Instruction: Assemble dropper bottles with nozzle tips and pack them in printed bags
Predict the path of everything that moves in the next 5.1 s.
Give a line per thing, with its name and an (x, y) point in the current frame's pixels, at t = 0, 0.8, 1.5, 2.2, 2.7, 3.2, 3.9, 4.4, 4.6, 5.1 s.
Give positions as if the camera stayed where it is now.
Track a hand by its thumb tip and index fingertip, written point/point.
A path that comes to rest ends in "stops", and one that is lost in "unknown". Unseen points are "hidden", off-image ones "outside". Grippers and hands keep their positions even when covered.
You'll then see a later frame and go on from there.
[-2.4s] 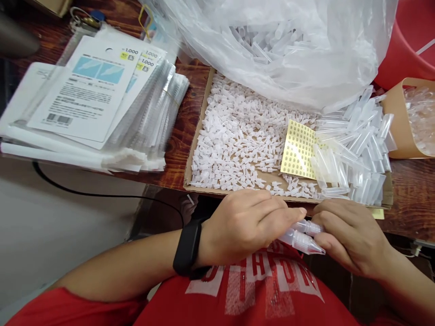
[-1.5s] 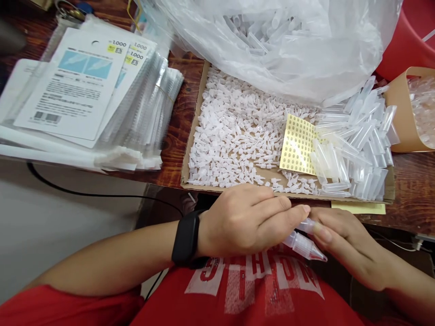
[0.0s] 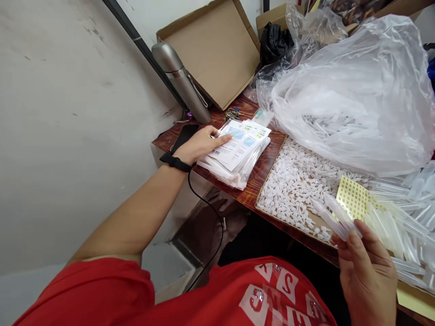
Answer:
pair of translucent dropper bottles: (338, 220) (362, 239) (357, 238) (349, 232) (335, 249) (331, 248) (326, 246) hidden hidden hidden
clear bag with printed card: (236, 145) (308, 170) (322, 180) (322, 190) (330, 213) (328, 219) (321, 212) (326, 216) stops
white adhesive backing strip: hidden (322, 229) hidden hidden (320, 259) (315, 268) (312, 262) (318, 266) (321, 269) (319, 271)
left hand: (236, 136)/(223, 140) (305, 179)/(308, 167) (320, 200)/(319, 198) (339, 206)/(337, 193) (345, 230)/(351, 221) (345, 236)/(348, 225) (339, 227)/(340, 219) (348, 234)/(347, 222) (348, 237)/(345, 222) (344, 239)/(344, 224)
right hand: (346, 233)/(351, 224) (366, 257)/(378, 251) (352, 247)/(365, 239) (337, 238)/(358, 228) (343, 272)/(344, 239) (334, 264)/(330, 230) (340, 266)/(336, 238) (328, 249)/(322, 222) (331, 244)/(324, 221) (333, 244)/(324, 227)

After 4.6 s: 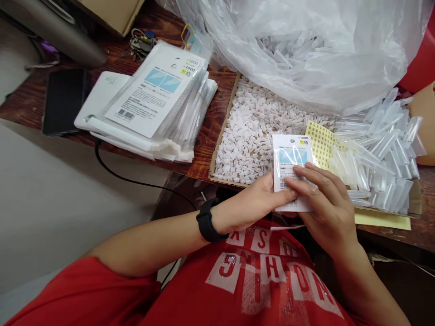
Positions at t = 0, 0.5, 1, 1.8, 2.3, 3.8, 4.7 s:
clear bag with printed card: (293, 173) (290, 174) (289, 171) (296, 172) (305, 154) (288, 142) (293, 170)
white adhesive backing strip: (287, 227) (285, 229) (278, 224) (287, 231) (284, 216) outside hidden
left hand: (313, 191)/(311, 172) (309, 193)/(310, 175) (305, 187)/(308, 172) (291, 187)/(270, 148) (291, 189)/(303, 163) (287, 162)/(285, 153) (288, 192)/(296, 170)
right hand: (298, 197)/(289, 178) (299, 197)/(289, 184) (296, 204)/(293, 181) (306, 208)/(300, 193) (307, 207)/(304, 198) outside (326, 207)/(311, 208)

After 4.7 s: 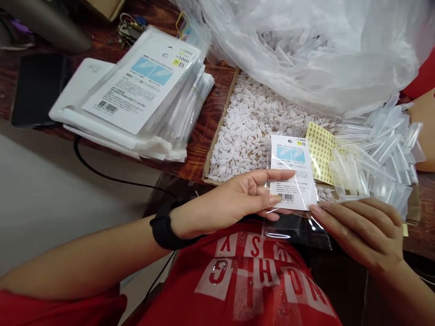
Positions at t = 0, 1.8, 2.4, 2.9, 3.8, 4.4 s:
clear bag with printed card: (293, 174) (277, 180) (275, 175) (276, 179) (275, 175) (275, 175)
left hand: (288, 198)/(296, 175) (268, 225)/(289, 191) (263, 202)/(282, 186) (268, 204)/(284, 185) (266, 212)/(281, 184) (266, 210)/(281, 184)
right hand: (326, 214)/(311, 215) (278, 209)/(278, 213) (281, 220)/(277, 222) (279, 232)/(273, 227) (271, 201)/(274, 204) (269, 199)/(274, 204)

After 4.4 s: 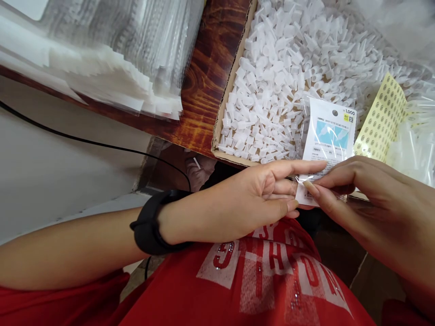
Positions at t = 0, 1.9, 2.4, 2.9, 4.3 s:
clear bag with printed card: (327, 154) (332, 157) (338, 174) (318, 210) (343, 276)
left hand: (311, 205)/(326, 167) (315, 198)/(317, 152) (319, 227)/(316, 174) (282, 224)/(357, 197) (379, 277)/(351, 295)
right hand: (315, 189)/(319, 195) (359, 238)/(384, 189) (372, 233)/(369, 245) (357, 272)/(369, 292) (381, 277)/(387, 277)

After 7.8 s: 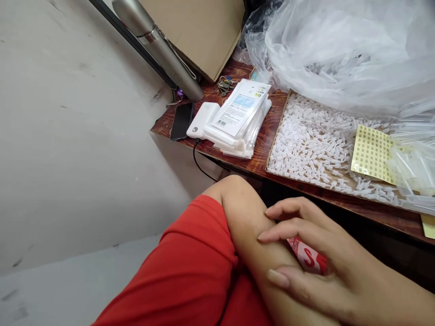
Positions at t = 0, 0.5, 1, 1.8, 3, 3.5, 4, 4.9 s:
translucent dropper bottle: hidden hidden hidden hidden (324, 121) (325, 156) (330, 167) (332, 165)
small white nozzle tip: hidden hidden hidden hidden (346, 141) (354, 156) (355, 166) (363, 162)
right hand: (276, 292)/(263, 263) (265, 244)/(258, 225) (309, 156)/(297, 147) (315, 165)/(299, 153) (348, 153)/(344, 138) (360, 170)/(365, 148) (365, 188)/(360, 155) (367, 174)/(370, 156)

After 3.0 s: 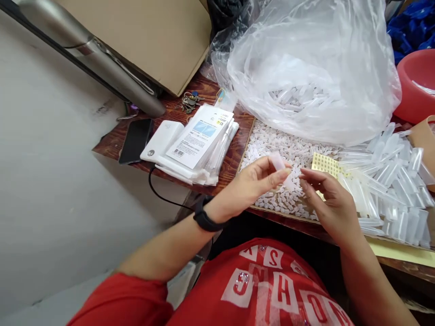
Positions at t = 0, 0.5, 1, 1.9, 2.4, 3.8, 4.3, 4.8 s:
translucent dropper bottle: (277, 163) (282, 193) (287, 203) (288, 201) (287, 207) hidden hidden hidden
small white nozzle tip: (301, 175) (307, 193) (307, 204) (313, 201) (309, 208) hidden hidden hidden
clear plastic tube: hidden hidden hidden hidden hidden (353, 193) (359, 201) (337, 199)
left hand: (295, 172)/(290, 170) (289, 198)/(295, 190) (290, 208)/(303, 200) (289, 206)/(298, 200) (291, 210)/(300, 206) (341, 194)/(347, 194) (347, 202)/(353, 194) (330, 171)/(339, 158)
right hand: (303, 186)/(299, 172) (312, 204)/(313, 189) (316, 222)/(307, 199) (317, 210)/(315, 200) (309, 213)/(311, 209) (303, 208)/(296, 200) (297, 199)/(285, 192) (303, 202)/(286, 192)

